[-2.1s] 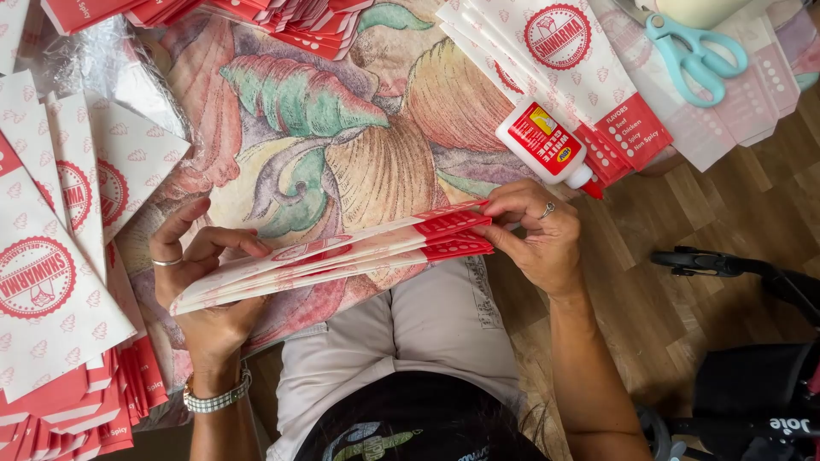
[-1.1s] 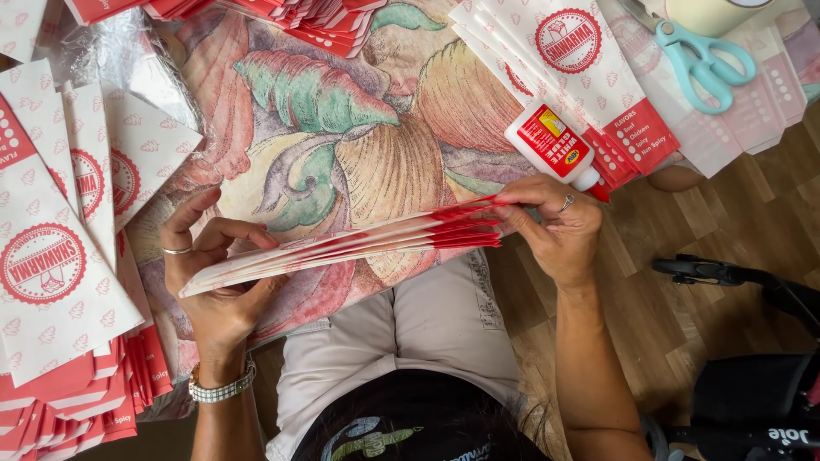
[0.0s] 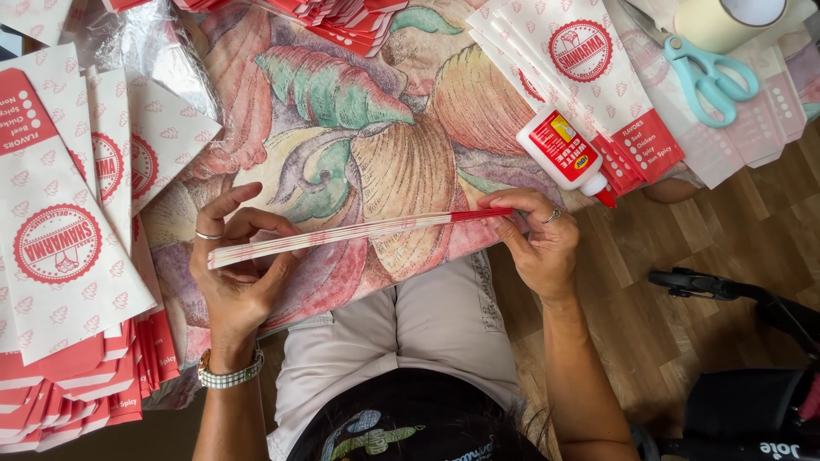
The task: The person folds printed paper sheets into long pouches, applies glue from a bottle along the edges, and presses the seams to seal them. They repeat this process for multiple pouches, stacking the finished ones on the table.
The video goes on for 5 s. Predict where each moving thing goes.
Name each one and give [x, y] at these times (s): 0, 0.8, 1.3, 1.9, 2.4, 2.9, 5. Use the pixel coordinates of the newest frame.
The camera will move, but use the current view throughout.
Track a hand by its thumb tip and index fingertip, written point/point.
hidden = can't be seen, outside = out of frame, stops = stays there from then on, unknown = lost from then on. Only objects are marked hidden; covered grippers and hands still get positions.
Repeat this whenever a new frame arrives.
bundle of folded shawarma pouches: [359, 232] [257, 380] [390, 361] [328, 351] [358, 336] [395, 294] hidden
left hand: [297, 239]/[254, 193] [493, 354]/[453, 280] [414, 308]/[409, 302] [343, 277]/[346, 285] [379, 283]/[366, 278] [404, 291]/[372, 225] outside
right hand: [491, 217]/[495, 206] [469, 312]/[494, 256] [418, 311]/[422, 306] [445, 282]/[436, 286] [403, 276]/[398, 275] [405, 277]/[388, 238] unknown

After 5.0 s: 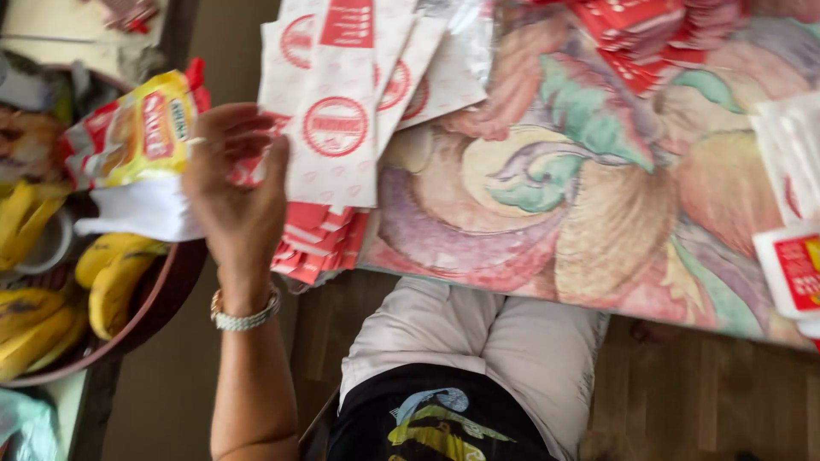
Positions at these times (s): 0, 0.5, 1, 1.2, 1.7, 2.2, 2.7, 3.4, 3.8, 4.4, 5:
red and white shawarma pouch: [340, 100] [337, 112] [335, 122] [369, 115] [609, 171] [544, 176] [540, 144] [559, 155] [556, 154] [554, 157] [667, 163]
red and white shawarma pouch: hidden hidden hidden [336, 133] [336, 133] [336, 133] [336, 133] [336, 133] [336, 133] [336, 133] [357, 134]
left hand: [282, 133]/[258, 113] [372, 180]/[331, 116] [344, 188]/[315, 123] [317, 178]/[314, 121] [486, 136]/[533, 119] [509, 195]/[537, 184] [544, 266]/[552, 257] [549, 275]/[540, 274] [534, 268]/[541, 265] [529, 273]/[547, 266] [388, 196]/[386, 145]

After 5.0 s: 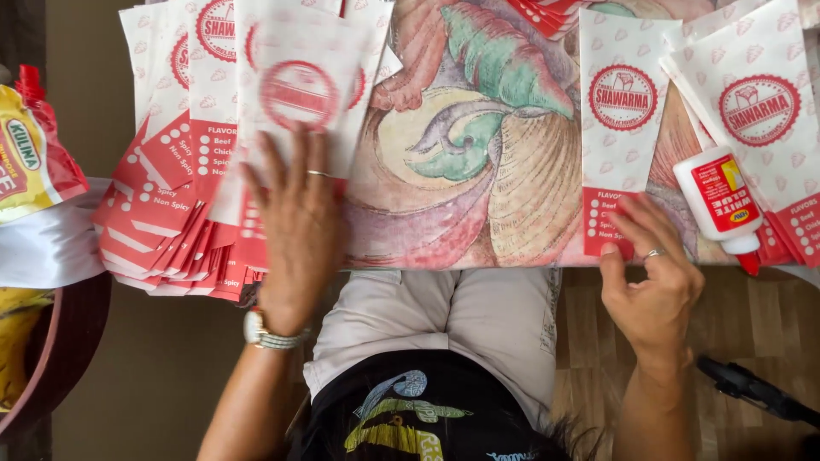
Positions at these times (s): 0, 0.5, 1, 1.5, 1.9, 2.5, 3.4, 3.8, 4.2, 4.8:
red and white shawarma pouch: [620, 131] [639, 135] [639, 135] [639, 135] [639, 135] [639, 135] [639, 135] [652, 135] stops
red and white shawarma pouch: [295, 122] [495, 124] [504, 131] [553, 129] [531, 133] [532, 135] [548, 127] [607, 132] [605, 133] [581, 126]
red and white shawarma pouch: hidden [360, 123] [360, 123] [360, 123] [360, 123] [360, 123] [360, 123] [360, 123] [360, 123] [414, 133]
left hand: [338, 187]/[328, 132] [474, 187]/[522, 130] [463, 225]/[482, 211] [517, 204]/[477, 162] [507, 219]/[513, 204] [525, 263]/[520, 262] [522, 255]/[551, 218] [572, 258]/[609, 217] [576, 259]/[610, 210] [434, 204]/[446, 159]
right hand: [616, 240]/[612, 214] [668, 248]/[648, 209] [503, 267]/[512, 246] [552, 270]/[564, 264] [552, 258]/[559, 252] [540, 259]/[540, 255] [611, 241]/[610, 225] [630, 239]/[644, 216] [629, 242]/[647, 220] [546, 243]/[556, 223]

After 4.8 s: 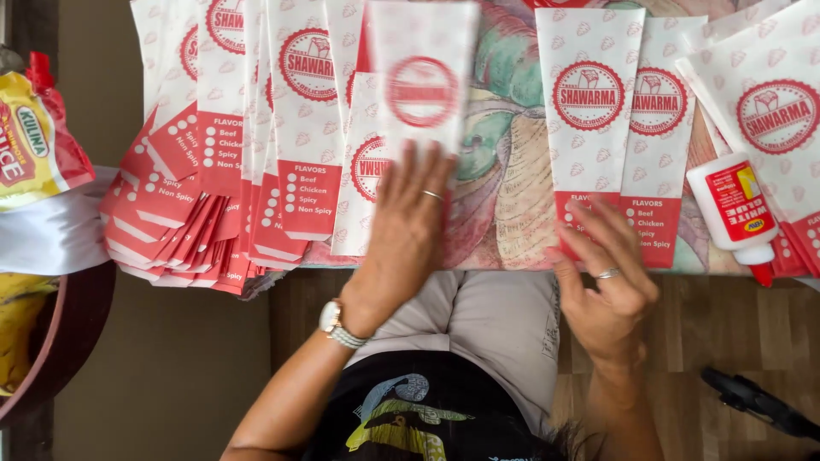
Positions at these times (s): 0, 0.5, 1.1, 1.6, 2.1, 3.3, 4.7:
red and white shawarma pouch: [418, 128] [461, 137] [488, 129] [487, 129] [484, 122] [540, 132] [540, 132]
red and white shawarma pouch: hidden hidden [398, 120] [398, 120] [398, 120] [474, 129] [476, 135]
red and white shawarma pouch: hidden hidden hidden hidden hidden [328, 136] [345, 141]
red and white shawarma pouch: [363, 134] [382, 123] [355, 126] stops
left hand: [435, 200]/[449, 155] [410, 189]/[413, 150] [481, 259]/[478, 254] [474, 244]/[478, 240] [451, 240]/[474, 223] [468, 241]/[476, 227] [348, 229]/[369, 178]
right hand: [548, 243]/[558, 224] [457, 278]/[468, 229] [488, 263]/[492, 251] [490, 244]/[500, 244] [480, 244]/[478, 232] [520, 250]/[521, 239] [483, 252]/[471, 239]

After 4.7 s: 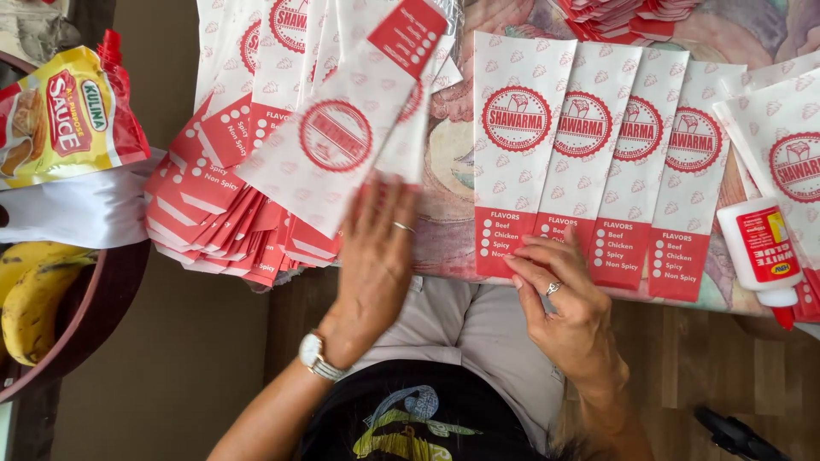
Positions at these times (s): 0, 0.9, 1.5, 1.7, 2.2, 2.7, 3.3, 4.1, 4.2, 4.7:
red and white shawarma pouch: [400, 151] [462, 160] [460, 164] [457, 167] [457, 171] [468, 153] stops
red and white shawarma pouch: [352, 113] [352, 113] [352, 113] [352, 113] [352, 113] [383, 142] [386, 165] [408, 139] [408, 138] [402, 144]
left hand: [384, 236]/[412, 189] [443, 266]/[453, 255] [439, 268]/[440, 265] [438, 261]/[440, 258] [399, 281]/[442, 262] [355, 191]/[387, 165] [366, 86]/[381, 107] [419, 202]/[412, 160] [423, 198]/[410, 157] [382, 269]/[380, 254]
right hand: [517, 271]/[508, 258] [498, 272]/[491, 261] [457, 268]/[462, 267] [449, 266]/[458, 262] [460, 269]/[453, 263] [475, 265]/[452, 252] [469, 272]/[446, 254] [479, 267]/[453, 249] [480, 268]/[454, 249] [402, 277]/[406, 264]

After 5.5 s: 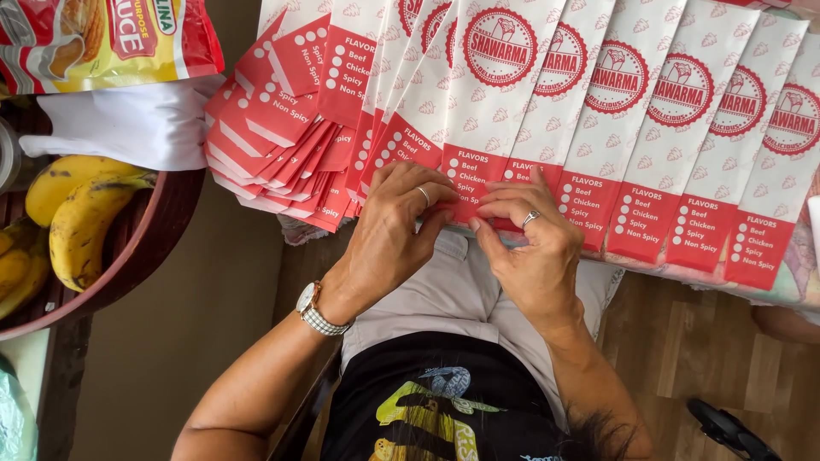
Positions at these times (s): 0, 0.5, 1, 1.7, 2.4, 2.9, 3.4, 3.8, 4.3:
white glue bottle with red cap: outside outside outside outside outside outside outside outside [815, 315]
left hand: [450, 208]/[453, 201] [466, 203]/[500, 204] [719, 203]/[753, 208] [722, 268]/[744, 239] [725, 299]/[757, 246] [704, 300]/[755, 250] [710, 307]/[743, 248] [741, 295]/[763, 245] [729, 254]/[761, 235]
right hand: [474, 212]/[483, 214] [496, 223]/[492, 210] outside [801, 267]/outside outside outside [817, 318]/outside outside [777, 313]/outside

